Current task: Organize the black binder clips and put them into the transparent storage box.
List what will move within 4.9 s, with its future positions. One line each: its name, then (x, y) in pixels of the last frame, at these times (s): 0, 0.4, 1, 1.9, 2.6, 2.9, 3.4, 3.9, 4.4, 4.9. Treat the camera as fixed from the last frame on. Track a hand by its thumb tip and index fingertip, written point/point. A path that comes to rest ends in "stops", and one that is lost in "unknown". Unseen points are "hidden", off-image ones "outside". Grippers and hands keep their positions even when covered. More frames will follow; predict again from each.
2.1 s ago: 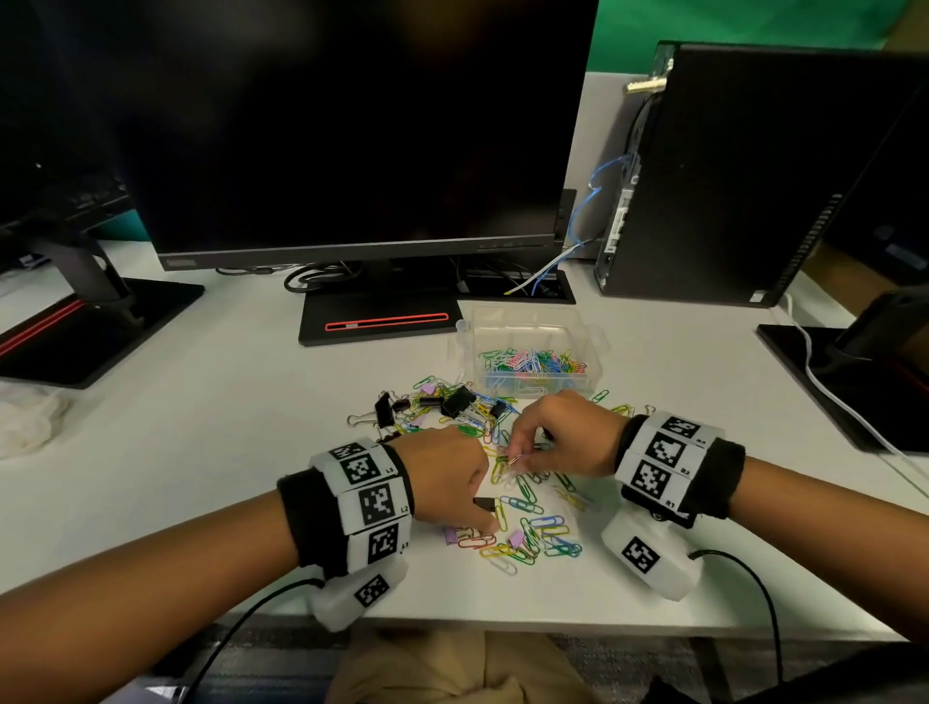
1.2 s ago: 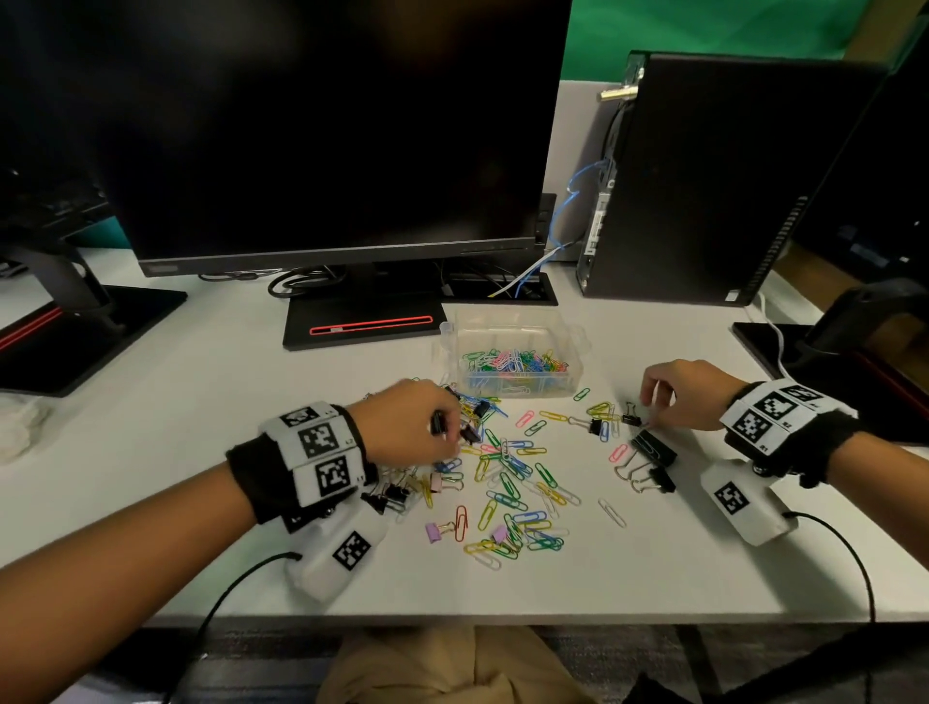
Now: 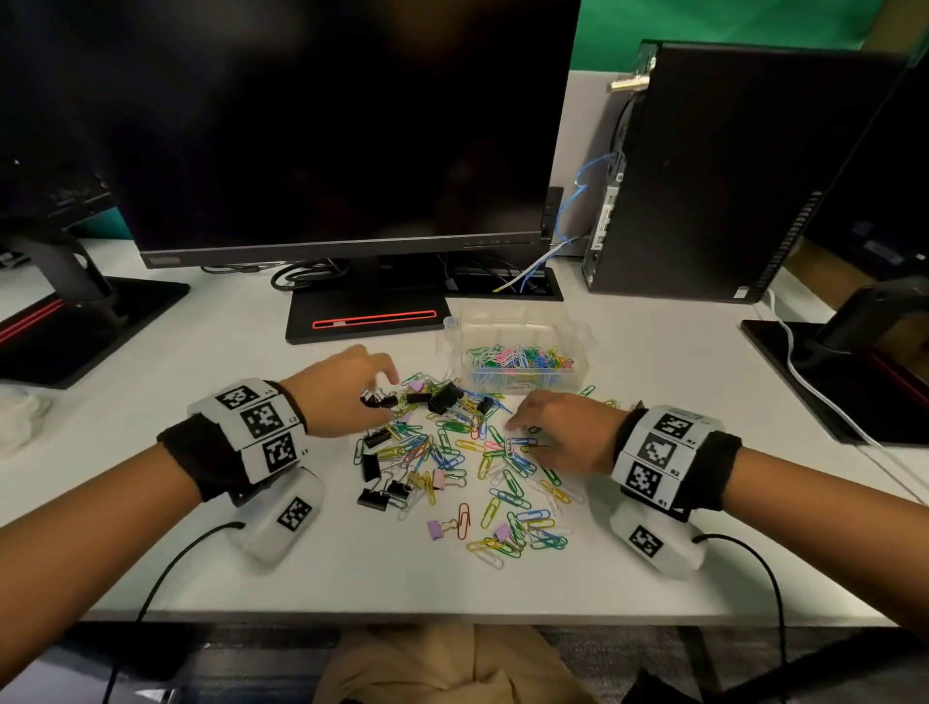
bunch of colored paper clips: (533, 527) (533, 527) (530, 495) (526, 470) (556, 343) (536, 356) hidden hidden hidden hidden
small bunch of yellow and green paper clips: hidden hidden hidden (534, 513) (534, 513) (534, 513) (518, 507) (509, 492) (492, 362) hidden
green paper clip: hidden hidden hidden hidden hidden hidden (526, 527) (526, 527) (520, 518) (522, 496)
left hand: (398, 412)/(402, 381) (502, 524)/(521, 502) (478, 486)/(473, 478) (494, 547)/(498, 471) (523, 527)/(555, 443) (524, 513)/(573, 466) (520, 497)/(534, 495) (500, 484)/(509, 483) (491, 369)/(497, 361) (510, 342)/(517, 341)
right hand: (529, 448)/(502, 422) (532, 488)/(500, 467) (535, 556)/(495, 453) (529, 493)/(514, 491) (554, 352)/(551, 350) (548, 347)/(538, 342) (553, 440)/(519, 420) (529, 544)/(516, 482) (525, 521)/(516, 505) (528, 495)/(517, 492)

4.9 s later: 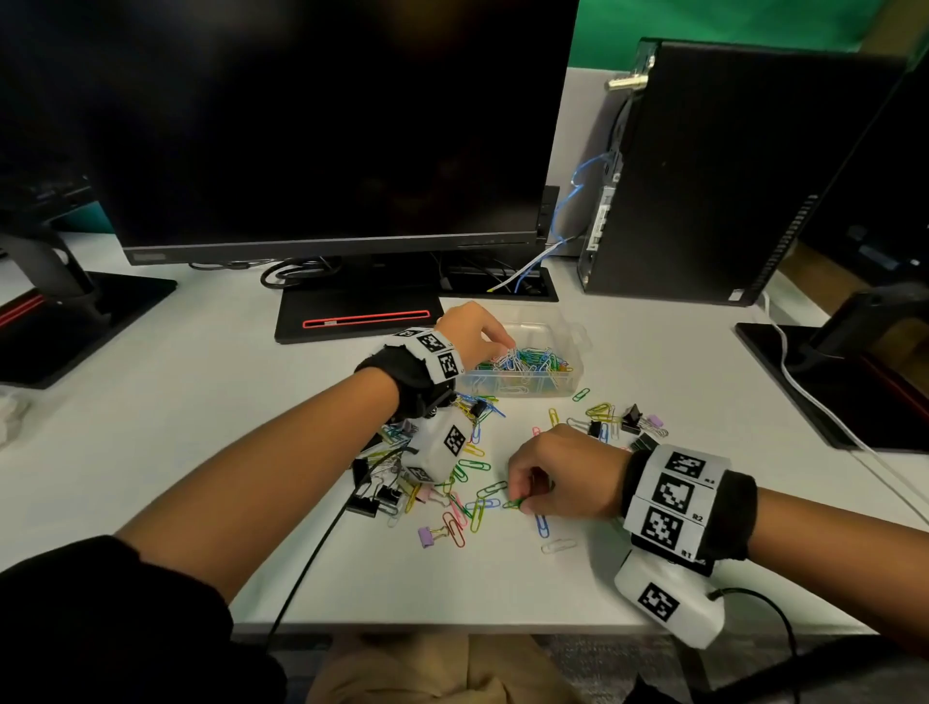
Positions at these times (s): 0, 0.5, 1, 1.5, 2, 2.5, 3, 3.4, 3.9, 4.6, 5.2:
large black binder clip: (436, 402) (434, 404) (440, 391) (440, 402) (445, 401) (418, 359) (317, 362) (309, 393) (306, 412) hidden hidden
green paper clip: (515, 502) (521, 505) (555, 337) hidden hidden hidden hidden hidden hidden hidden hidden
small black binder clip: (479, 408) (479, 408) (479, 408) (482, 407) (491, 400) (490, 403) (522, 398) (555, 422) hidden hidden hidden
left hand: (505, 345)/(511, 343) (449, 394)/(446, 375) (440, 403)/(444, 373) (427, 425)/(447, 390) (429, 412)/(441, 391) (406, 382)/(415, 356) (303, 378)/(313, 361) (289, 403)/(307, 389) (283, 415)/(309, 401) (424, 425)/(414, 409) (440, 433)/(442, 389)
right hand: (521, 501)/(510, 498) (524, 512)/(521, 503) (554, 352)/(547, 342) (475, 414)/(474, 403) (491, 415)/(481, 404) (496, 411)/(480, 409) (516, 408)/(513, 410) (560, 420)/(550, 424) (638, 391)/(627, 395) (469, 438)/(455, 411) (473, 469)/(462, 390)

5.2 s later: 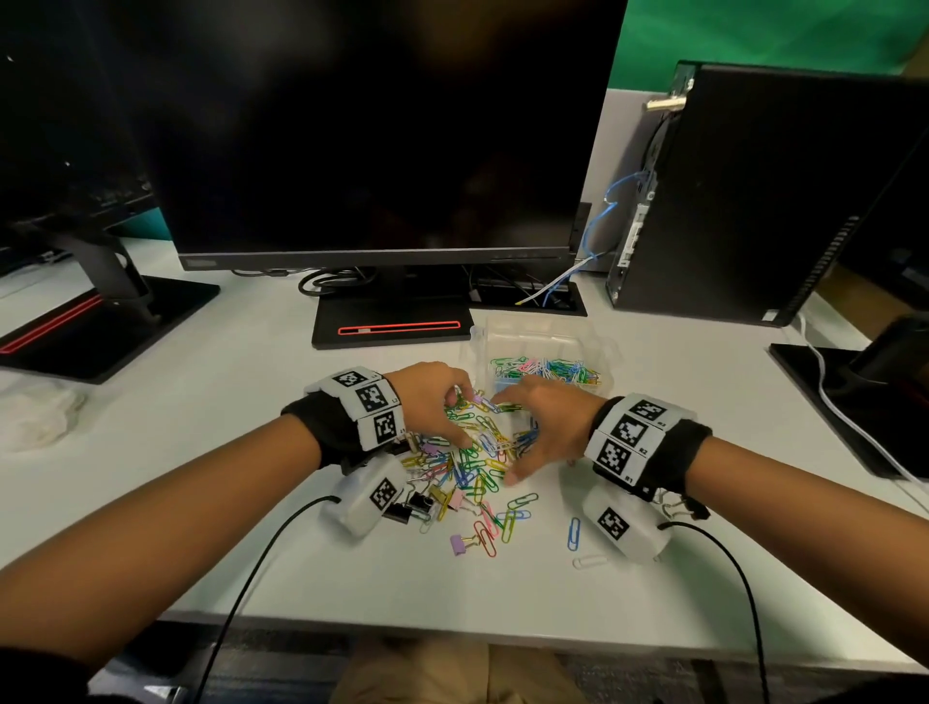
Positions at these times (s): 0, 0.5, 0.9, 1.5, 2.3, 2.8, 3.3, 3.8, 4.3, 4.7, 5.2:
bunch of colored paper clips: (501, 443) (507, 462) (530, 460) (550, 348) hidden hidden hidden hidden hidden hidden hidden
bunch of colored paper clips: (467, 424) (488, 451) (492, 443) (505, 330) hidden hidden hidden hidden hidden hidden hidden
small purple binder clip: hidden hidden hidden hidden (435, 394) (435, 396) (438, 403) (393, 375) hidden hidden hidden
left hand: (471, 443)/(473, 399) (497, 490)/(497, 431) (490, 455)/(499, 446) (501, 336)/(512, 333) (460, 343)/(476, 347) (435, 404)/(446, 390) (431, 414)/(444, 404) (388, 375)/(401, 374) (406, 394)/(419, 393) (398, 397)/(401, 398) (404, 413)/(408, 407)
right hand: (504, 479)/(493, 401) (506, 484)/(506, 456) (537, 468)/(533, 458) (556, 348)/(553, 342) (531, 392)/(521, 391) (487, 407)/(471, 403) (503, 406)/(490, 416) (575, 430)/(562, 433) (464, 401)/(447, 397) (447, 410)/(414, 402) (510, 438)/(487, 445)

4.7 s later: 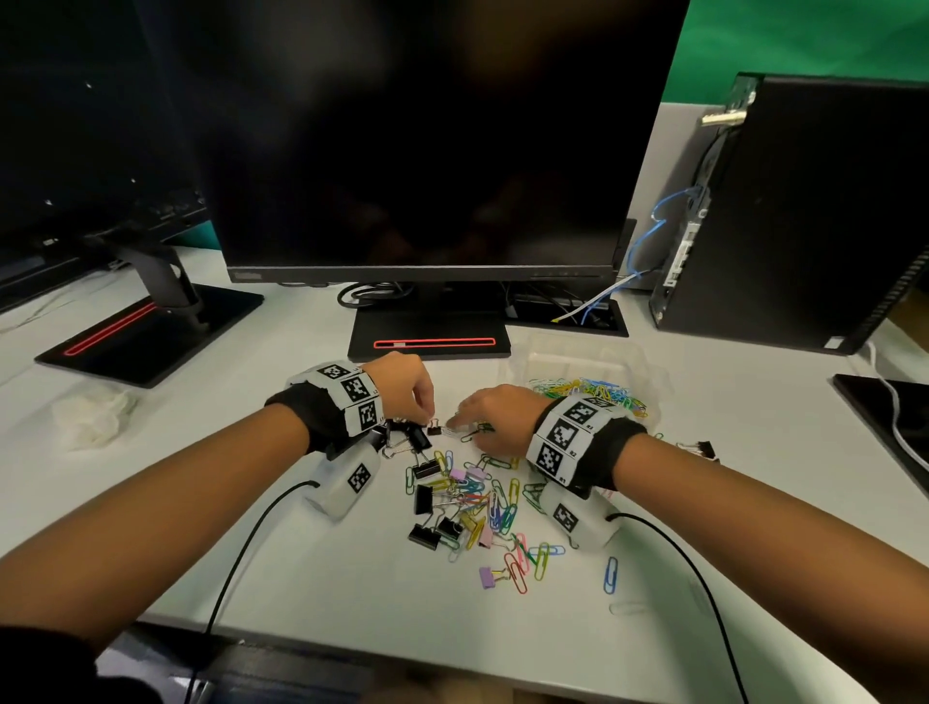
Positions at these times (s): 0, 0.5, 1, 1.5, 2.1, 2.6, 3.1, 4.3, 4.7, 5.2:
large bunch of colored paper clips: hidden (556, 502) (558, 505) (559, 508) (563, 528) (573, 542) (564, 518) (608, 396) hidden hidden
small bunch of colored paper clips: hidden hidden hidden hidden hidden hidden hidden (570, 496) (569, 494) (578, 394)
left hand: (431, 415)/(433, 416) (436, 432)/(440, 426) (432, 418)/(439, 419) (479, 411)/(506, 390) (527, 486)/(558, 492) (518, 573)/(546, 502) (544, 545)/(538, 493) (568, 514)/(585, 498) (559, 496)/(581, 502) (574, 397)/(589, 397)
right hand: (479, 432)/(446, 421) (545, 466)/(520, 471) (489, 440)/(456, 434) (568, 459)/(534, 454) (576, 532)/(549, 495) (616, 604)/(569, 495) (557, 554)/(544, 519) (628, 388)/(606, 382) (637, 474)/(613, 469) (621, 532)/(610, 482)

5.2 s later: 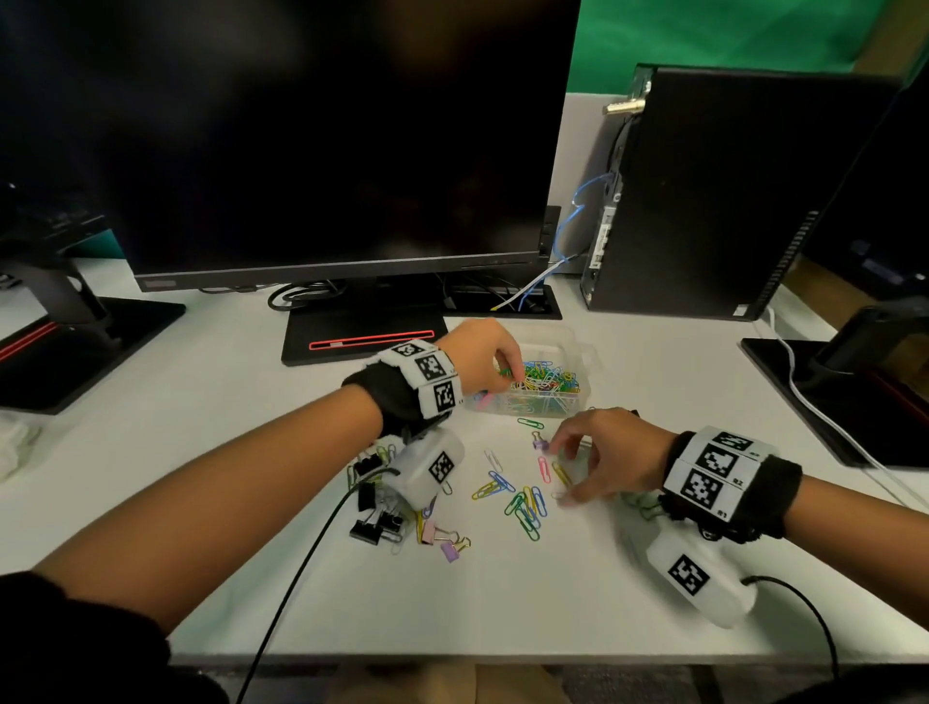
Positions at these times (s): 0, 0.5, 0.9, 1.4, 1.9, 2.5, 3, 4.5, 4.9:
bunch of green and blue paper clips: (524, 509) (524, 503) (517, 502) (516, 508) (529, 496) (536, 354) hidden hidden hidden
left hand: (507, 379)/(522, 378) (510, 371)/(519, 369) (489, 509)/(498, 459) (498, 492)/(496, 480) (491, 467)/(493, 457) (494, 362)/(501, 362) (488, 370)/(508, 372) (531, 490)/(530, 480) (527, 490)/(525, 480)
right hand: (558, 502)/(547, 457) (526, 529)/(507, 474) (518, 524)/(506, 492) (533, 516)/(521, 512) (543, 507)/(525, 495) (546, 365)/(537, 354) (543, 372)/(526, 380) (631, 548)/(618, 527) (626, 561)/(614, 548)

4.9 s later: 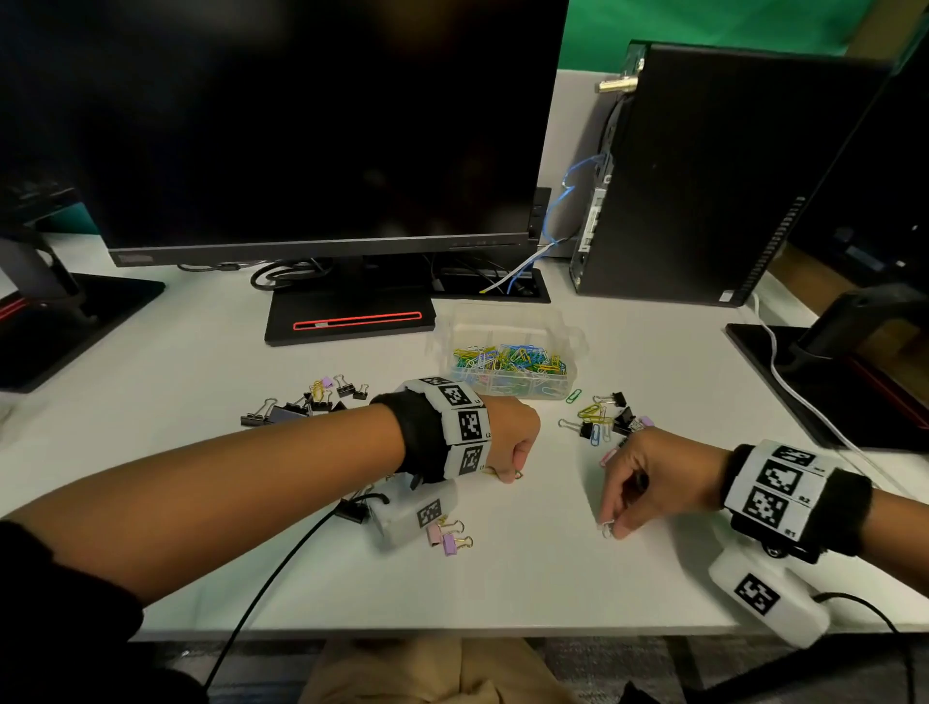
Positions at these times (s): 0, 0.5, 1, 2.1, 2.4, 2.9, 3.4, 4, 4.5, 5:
small bunch of yellow and green paper clips: (591, 414) (591, 414) (591, 414) (595, 413) (596, 422) (578, 379) (560, 335) hidden hidden hidden
left hand: (512, 470)/(510, 461) (518, 456)/(520, 458) (522, 409)/(526, 415) (496, 402)/(511, 403) (503, 402)/(516, 409) (498, 432)/(504, 417) (485, 364)/(489, 361) (530, 382)/(540, 392) (580, 472)/(568, 460) (564, 423)/(575, 423)
right hand: (608, 539)/(596, 526) (608, 525)/(600, 518) (571, 398)/(571, 396) (603, 432)/(570, 401) (599, 426)/(589, 420) (605, 413)/(590, 411) (565, 334)/(557, 329) (599, 416)/(591, 419) (611, 474)/(609, 471) (610, 477)/(608, 475)

